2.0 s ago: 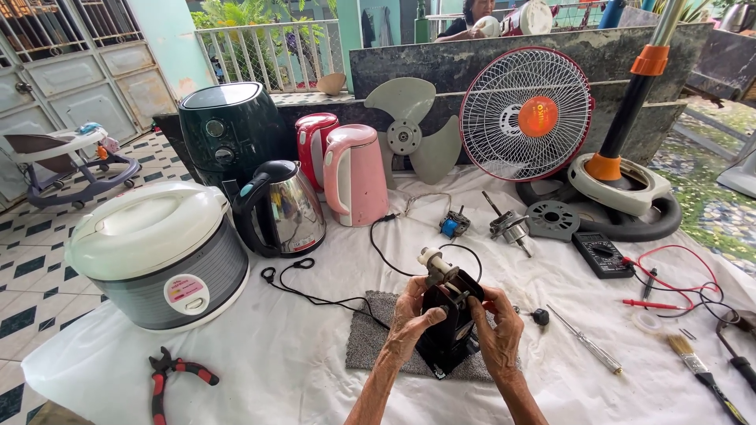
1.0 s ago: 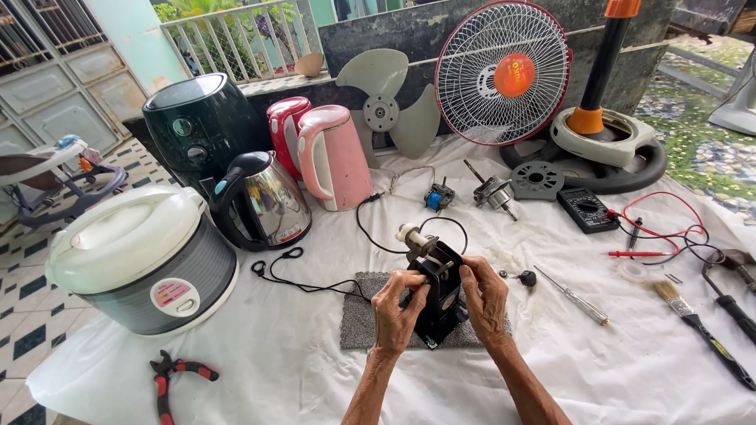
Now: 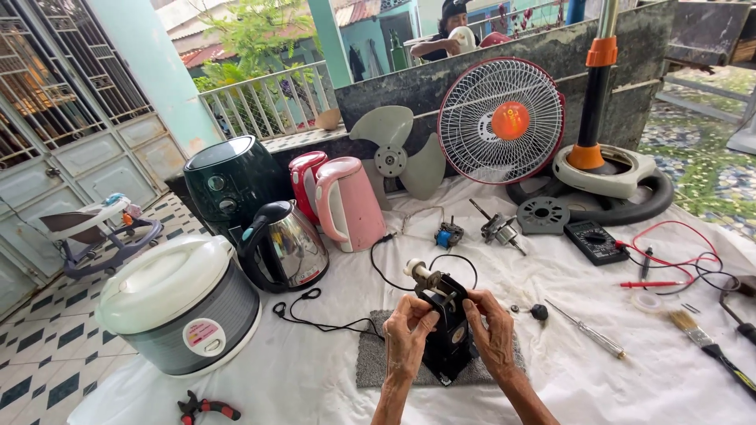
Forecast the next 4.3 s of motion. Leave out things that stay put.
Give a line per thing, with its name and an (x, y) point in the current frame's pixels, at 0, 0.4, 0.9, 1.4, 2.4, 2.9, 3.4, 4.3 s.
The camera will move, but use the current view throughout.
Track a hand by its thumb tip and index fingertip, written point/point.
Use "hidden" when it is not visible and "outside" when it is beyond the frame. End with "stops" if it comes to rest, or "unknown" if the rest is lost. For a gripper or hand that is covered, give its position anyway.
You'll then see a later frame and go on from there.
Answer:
black fan base with white neck: (445, 325) (441, 325) (439, 326) (441, 324) (462, 329) (461, 328) (449, 324) (444, 317)
left hand: (438, 311)/(430, 314) (434, 316)/(427, 293) (433, 315)/(429, 296) (443, 315)/(433, 274) (402, 291)/(416, 284) (403, 292)/(416, 285) (410, 307)/(421, 285) (431, 304)/(426, 288)
right hand: (467, 301)/(461, 298) (465, 304)/(460, 300) (465, 304)/(459, 299) (469, 300)/(461, 299) (489, 361)/(484, 364) (488, 379)/(487, 384) (476, 353)/(477, 361) (448, 308)/(441, 305)

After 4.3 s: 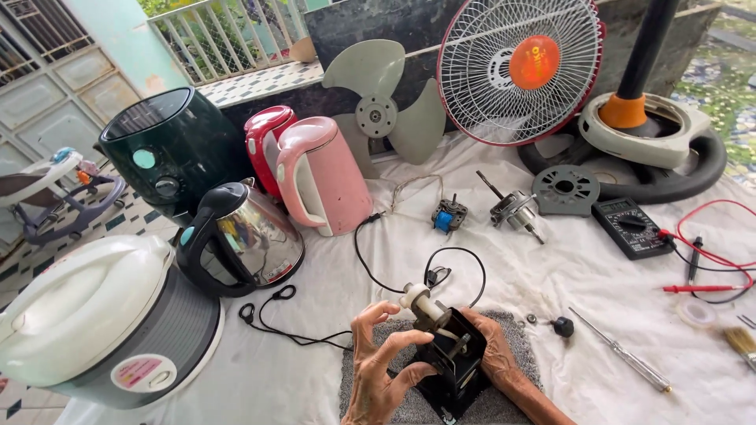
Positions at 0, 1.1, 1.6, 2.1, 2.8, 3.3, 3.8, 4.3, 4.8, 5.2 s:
black fan base with white neck: (449, 354) (451, 358) (452, 360) (455, 358) (429, 353) (431, 342) (427, 350) (428, 348) (431, 344) (432, 341)
left hand: (435, 361)/(428, 337) (443, 369)/(449, 359) (446, 366)/(448, 363) (446, 363)/(453, 358) (429, 365)/(391, 306) (432, 362)/(403, 296) (388, 328)/(403, 309) (401, 323)/(411, 315) stops
right hand: (452, 327)/(442, 318) (453, 326)/(440, 322) (453, 326)/(444, 318) (482, 303)/(473, 315) (483, 297)/(471, 304) (480, 301)/(475, 314) (458, 317)/(460, 335) stops

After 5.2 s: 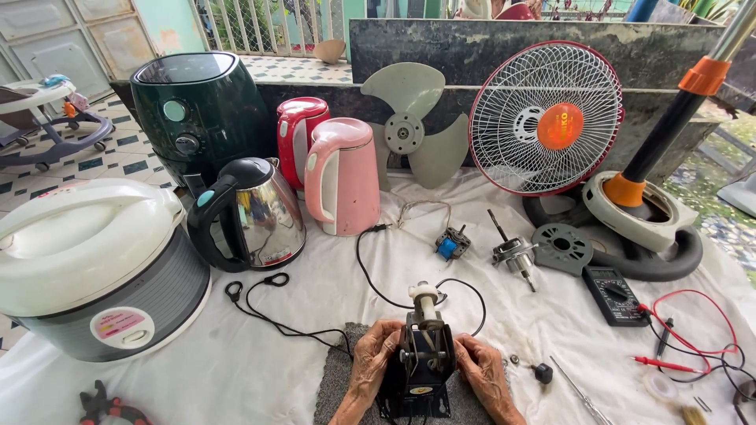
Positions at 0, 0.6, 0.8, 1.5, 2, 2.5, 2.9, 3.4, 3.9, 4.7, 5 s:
left hand: (400, 333)/(405, 327) (399, 332)/(405, 327) (400, 333)/(404, 329) (398, 334)/(404, 327) (398, 333)/(404, 328) (392, 329)/(404, 325) (394, 354)/(410, 316) (395, 327)/(404, 314) (387, 320)/(398, 314) (376, 317)/(394, 318) (378, 320)/(393, 318)
right hand: (453, 342)/(445, 354) (458, 348)/(451, 347) (450, 360)/(438, 337) (449, 360)/(437, 343) (447, 357)/(437, 339) (448, 362)/(449, 363) (451, 365)/(450, 368) (451, 364)/(445, 360) (445, 401)/(450, 385) (406, 384)/(445, 349) (408, 375)/(444, 340)

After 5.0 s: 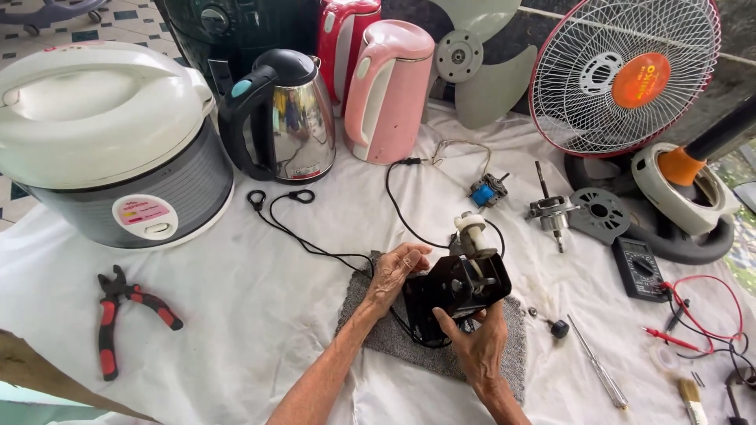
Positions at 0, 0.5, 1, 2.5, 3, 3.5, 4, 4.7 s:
left hand: (418, 253)/(430, 254) (432, 261)/(439, 255) (450, 283)/(462, 248) (476, 291)/(483, 289) (460, 285)/(466, 251) (438, 301)/(437, 253) (456, 329)/(431, 260) (456, 320)/(434, 282)
right hand: (438, 310)/(481, 283) (431, 320)/(479, 290) (462, 322)/(479, 289) (459, 320)/(476, 294) (467, 321)/(490, 289) (501, 315)/(500, 273) (498, 290)/(470, 257) (502, 302)/(496, 257)

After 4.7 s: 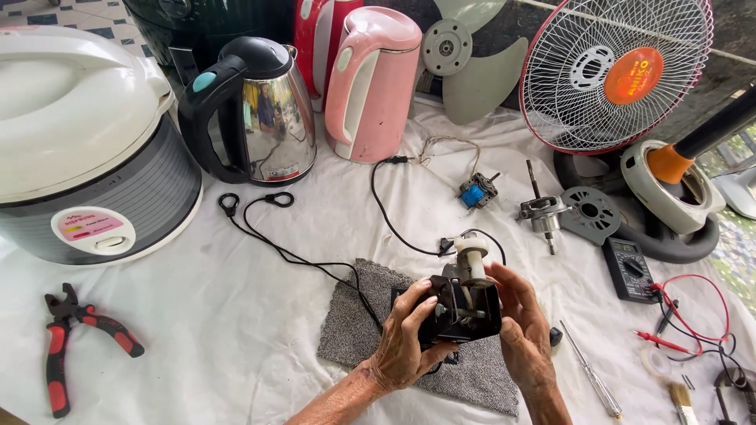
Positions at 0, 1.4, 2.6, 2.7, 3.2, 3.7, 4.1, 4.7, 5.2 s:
black fan base with white neck: (458, 307) (464, 314) (461, 320) (458, 319) (455, 321) (459, 321) (445, 312) stops
left hand: (456, 343)/(432, 302) (450, 312)/(441, 298) (447, 311)/(457, 300) (436, 305)/(455, 296) (438, 304)/(453, 303) (468, 353)/(446, 296) (461, 339)/(404, 275) (465, 335)/(433, 289) (460, 329)/(430, 290)
right hand: (508, 325)/(497, 270) (482, 338)/(491, 285) (468, 344)/(485, 307) (469, 345)/(487, 307) (465, 346)/(483, 307) (462, 344)/(483, 306) (452, 346)/(479, 305) (448, 344)/(478, 304) (435, 347)/(472, 303)

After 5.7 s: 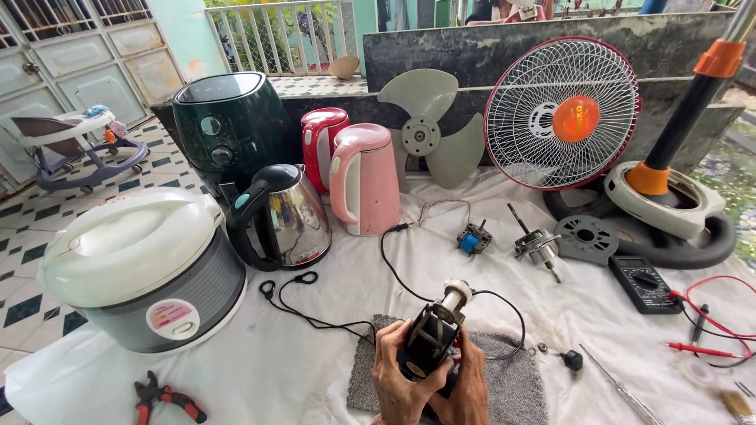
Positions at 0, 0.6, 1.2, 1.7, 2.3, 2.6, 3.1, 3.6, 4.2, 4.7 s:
black fan base with white neck: (432, 342) (439, 348) (436, 351) (433, 352) (432, 359) (434, 359) (434, 356) stops
small metal washer: (542, 347) (542, 347) (542, 347) (542, 347) (541, 353) (533, 351) (533, 357) (503, 347) (470, 338) (472, 340)
left hand: (450, 358)/(408, 327) (421, 346)/(422, 342) (420, 357)/(435, 318) (426, 351)/(448, 315) (429, 367)/(444, 312) (432, 372)/(448, 312) (424, 365)/(439, 314) (425, 356)/(446, 319) stops
right hand: (423, 380)/(466, 326) (439, 383)/(447, 324) (445, 380)/(437, 334) (454, 383)/(445, 341) (543, 354)/(543, 351) (533, 357)/(532, 347) (535, 359)/(539, 353) (506, 348)/(507, 342) (472, 345)/(470, 337) (472, 347)/(467, 338)

